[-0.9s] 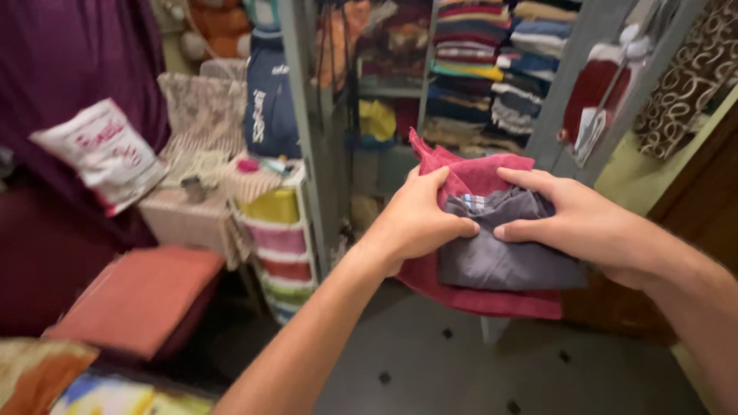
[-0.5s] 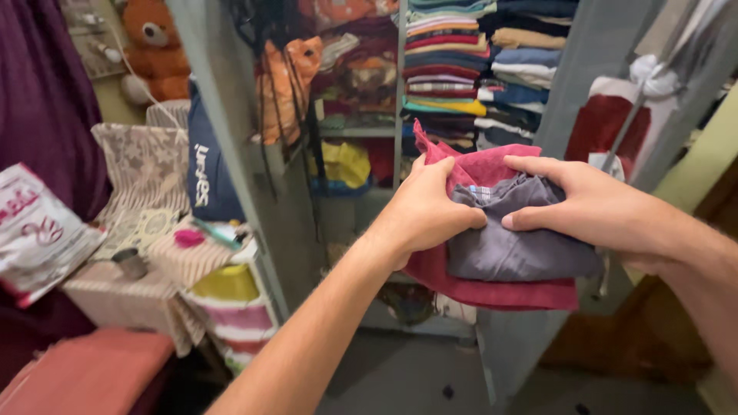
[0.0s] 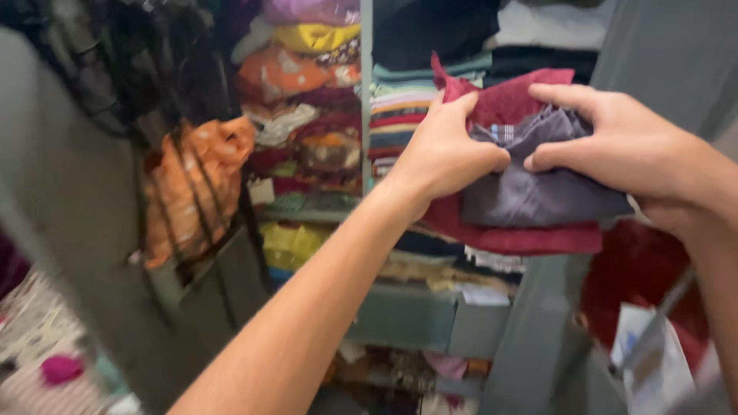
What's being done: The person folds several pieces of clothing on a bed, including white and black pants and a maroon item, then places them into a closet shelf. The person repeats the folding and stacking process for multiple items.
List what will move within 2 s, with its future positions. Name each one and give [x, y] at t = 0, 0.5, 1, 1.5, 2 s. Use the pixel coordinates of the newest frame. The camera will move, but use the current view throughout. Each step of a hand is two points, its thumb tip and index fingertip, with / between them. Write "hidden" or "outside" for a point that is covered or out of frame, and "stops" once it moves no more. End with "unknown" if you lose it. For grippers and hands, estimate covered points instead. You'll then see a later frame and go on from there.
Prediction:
folded maroon and grey clothes stack: [521, 168] [477, 81] [426, 79] [421, 53] [421, 53]
left hand: [503, 160]/[474, 92] [458, 57]/[447, 44] [424, 65]/[409, 47] [455, 103]/[442, 59] [450, 130]/[435, 69]
right hand: [534, 163]/[529, 95] [476, 64]/[474, 28] [429, 60]/[447, 45] [461, 94]/[477, 49] [471, 136]/[488, 72]

